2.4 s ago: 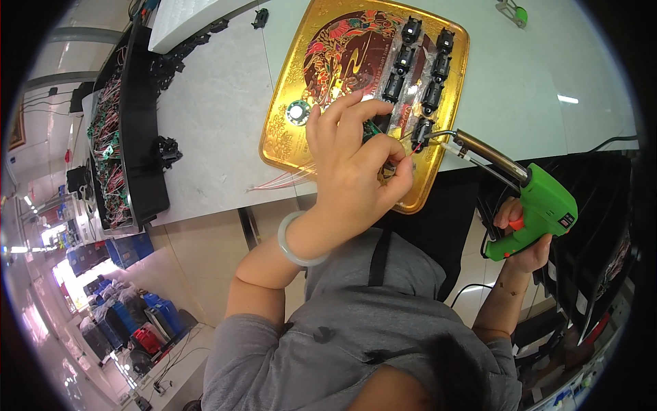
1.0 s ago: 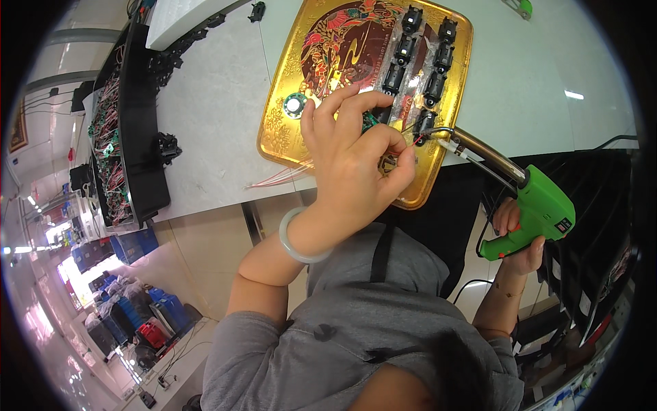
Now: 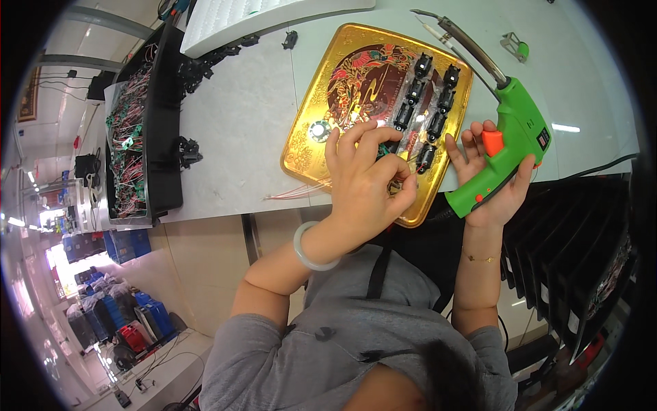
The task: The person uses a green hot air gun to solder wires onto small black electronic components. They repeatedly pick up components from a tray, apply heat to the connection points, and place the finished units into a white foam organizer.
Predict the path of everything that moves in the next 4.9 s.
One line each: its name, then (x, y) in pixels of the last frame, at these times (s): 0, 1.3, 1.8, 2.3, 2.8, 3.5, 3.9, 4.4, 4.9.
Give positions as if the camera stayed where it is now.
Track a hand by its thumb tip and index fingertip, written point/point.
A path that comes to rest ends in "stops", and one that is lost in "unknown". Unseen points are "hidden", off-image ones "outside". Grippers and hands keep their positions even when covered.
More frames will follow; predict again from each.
green soldering gun: (518, 132) (525, 133) (527, 136) (526, 147) (520, 149) (521, 150) (525, 143) (542, 193) (496, 208)
green circuit board with wires: (385, 150) (85, 113) (124, 61) hidden hidden hidden hidden hidden hidden
green circuit board with wires: hidden hidden hidden hidden outside hidden outside (275, 211) (366, 271)
left hand: (407, 177)/(399, 179) (81, 119)/(81, 105) (114, 67)/(113, 66) outside outside unknown
right hand: (535, 157)/(493, 121) (532, 158)/(497, 123) (532, 163)/(497, 131) (534, 175)/(499, 145) (529, 177)/(487, 150) (527, 177)/(489, 148) (528, 170)/(496, 138) (505, 238)/(491, 168) (414, 248)/(439, 186)

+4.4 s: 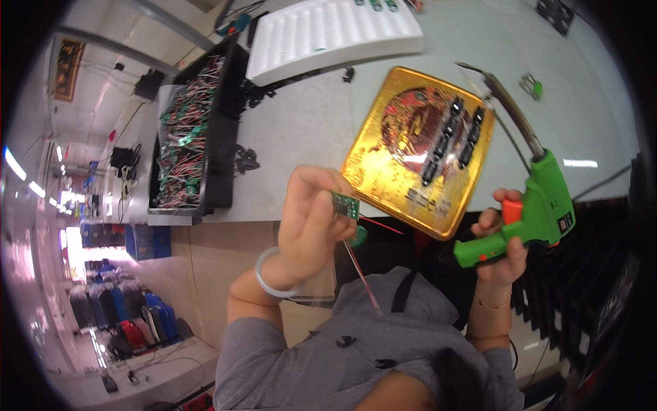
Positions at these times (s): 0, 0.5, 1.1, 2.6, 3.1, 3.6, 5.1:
green soldering gun: (545, 206) (508, 218) (519, 223) (536, 234) (524, 226) (528, 241) (523, 241)
green circuit board with wires: (346, 207) (408, 264) (404, 255) (369, 133) (387, 144) (386, 160) (393, 170)
left hand: (322, 196)/(328, 184) (392, 256)/(397, 243) (400, 239)/(412, 242) (390, 151)/(386, 153) (407, 157)/(406, 157) (405, 170)/(404, 172) (413, 174)/(411, 174)
right hand: (516, 242)/(505, 190) (445, 250)/(465, 201) (457, 256)/(474, 199) (492, 254)/(504, 212) (492, 249)/(493, 211) (502, 267)/(498, 227) (518, 270)/(501, 240)

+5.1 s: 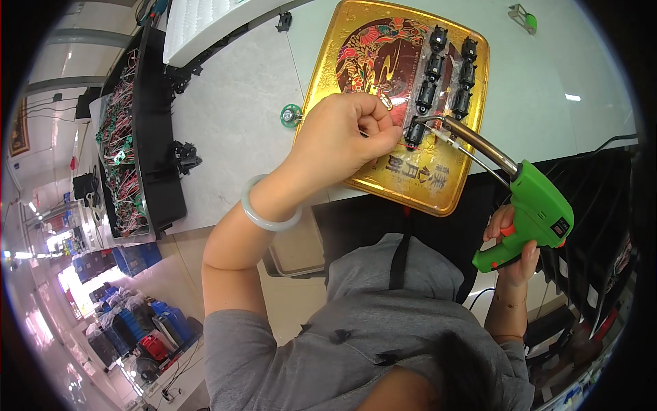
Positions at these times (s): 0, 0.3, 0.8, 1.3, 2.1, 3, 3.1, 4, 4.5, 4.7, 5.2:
green soldering gun: (538, 209) (538, 208) (536, 208) (553, 213) (553, 209) (555, 208) (553, 208) (546, 195) (543, 193) (542, 194) (541, 200)
green circuit board with wires: (364, 130) (366, 131) (366, 131) (367, 132) (365, 129) (359, 117) (357, 115) (351, 129) stops
left hand: (392, 133)/(388, 132) (391, 134)/(388, 133) (392, 136)/(386, 134) (395, 134)/(385, 133) (395, 134)/(386, 131) (381, 148)/(390, 145) (380, 157)/(383, 153) (397, 150)/(393, 150) stops
right hand: (535, 247)/(509, 204) (533, 244)/(507, 209) (533, 241)/(504, 225) (553, 250)/(517, 217) (556, 248)/(520, 202) (554, 249)/(518, 195) (553, 249)/(515, 197) (561, 233)/(518, 210) (558, 228)/(516, 207) (556, 230)/(514, 213) (553, 238)/(513, 218)

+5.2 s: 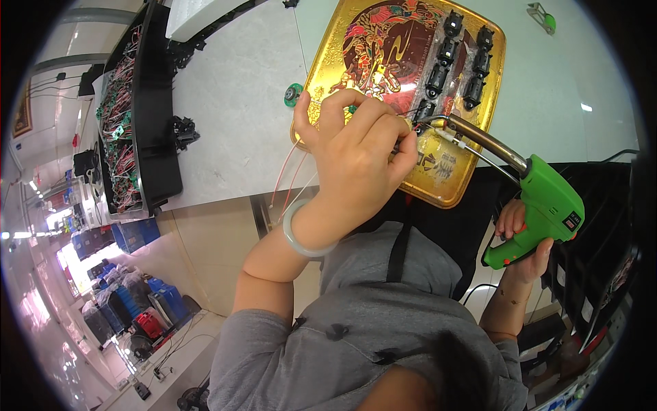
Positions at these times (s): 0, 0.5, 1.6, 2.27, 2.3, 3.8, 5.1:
green soldering gun: (549, 203) (566, 182) (553, 131) (550, 131) (551, 130) (545, 151) (550, 213)
green circuit board with wires: (352, 109) (352, 108) (362, 105) hidden (50, 79) hidden hidden
left hand: (404, 133)/(401, 129) (404, 132)/(400, 130) (363, 113)/(346, 90) unknown
right hand: (558, 244)/(519, 218) (576, 226)/(534, 168) (564, 175)/(529, 118) (555, 168)/(523, 119) (556, 169)/(524, 120) (550, 190)/(511, 140) (454, 259)/(476, 203)

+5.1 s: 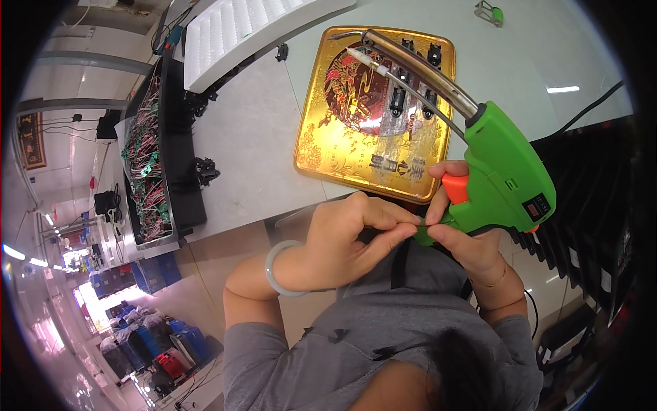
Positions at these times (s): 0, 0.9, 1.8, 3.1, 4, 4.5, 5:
green soldering gun: (505, 177) (554, 175) (545, 172) (540, 172) (556, 171) (541, 159) (532, 181)
green circuit board with wires: (368, 235) (385, 81) (388, 107) (388, 106) (391, 103) (387, 102) (384, 99)
left hand: (410, 232)/(391, 219) (409, 97)/(400, 101) (411, 108)/(402, 108) (410, 108)/(401, 108) stops
right hand: (430, 235)/(435, 185) (560, 209)/(523, 165) (555, 207)/(520, 174) (549, 201)/(513, 196) (568, 205)/(529, 169) (550, 193)/(503, 149) (524, 218)/(490, 159)

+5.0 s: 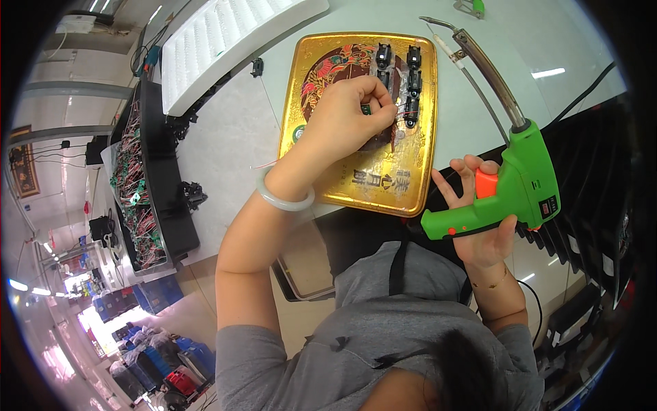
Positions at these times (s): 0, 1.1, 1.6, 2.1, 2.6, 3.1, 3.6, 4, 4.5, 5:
green soldering gun: (527, 183) (548, 205) (543, 197) (539, 190) (536, 189) (533, 193) (541, 190) (525, 139) (508, 117) (489, 121)
green circuit board with wires: (365, 108) (371, 133) (352, 130) (354, 128) (355, 126) (355, 127) (354, 128) (352, 133) (349, 140) (346, 148)
left hand: (392, 112)/(383, 111) (391, 157)/(387, 153) (388, 158)/(379, 161) (390, 159)/(380, 163) (387, 159)/(383, 161) (386, 159)/(385, 159) (386, 159)/(383, 161) (387, 159)/(383, 161) (386, 155)/(378, 129) (346, 157)/(338, 151)
right hand: (520, 223)/(481, 163) (551, 246)/(509, 204) (557, 230)/(510, 209) (555, 217)/(512, 200) (550, 217)/(509, 209) (546, 222)/(508, 216) (558, 226)/(510, 194) (550, 173)/(494, 137) (530, 144)/(482, 113) (502, 141)/(455, 109)

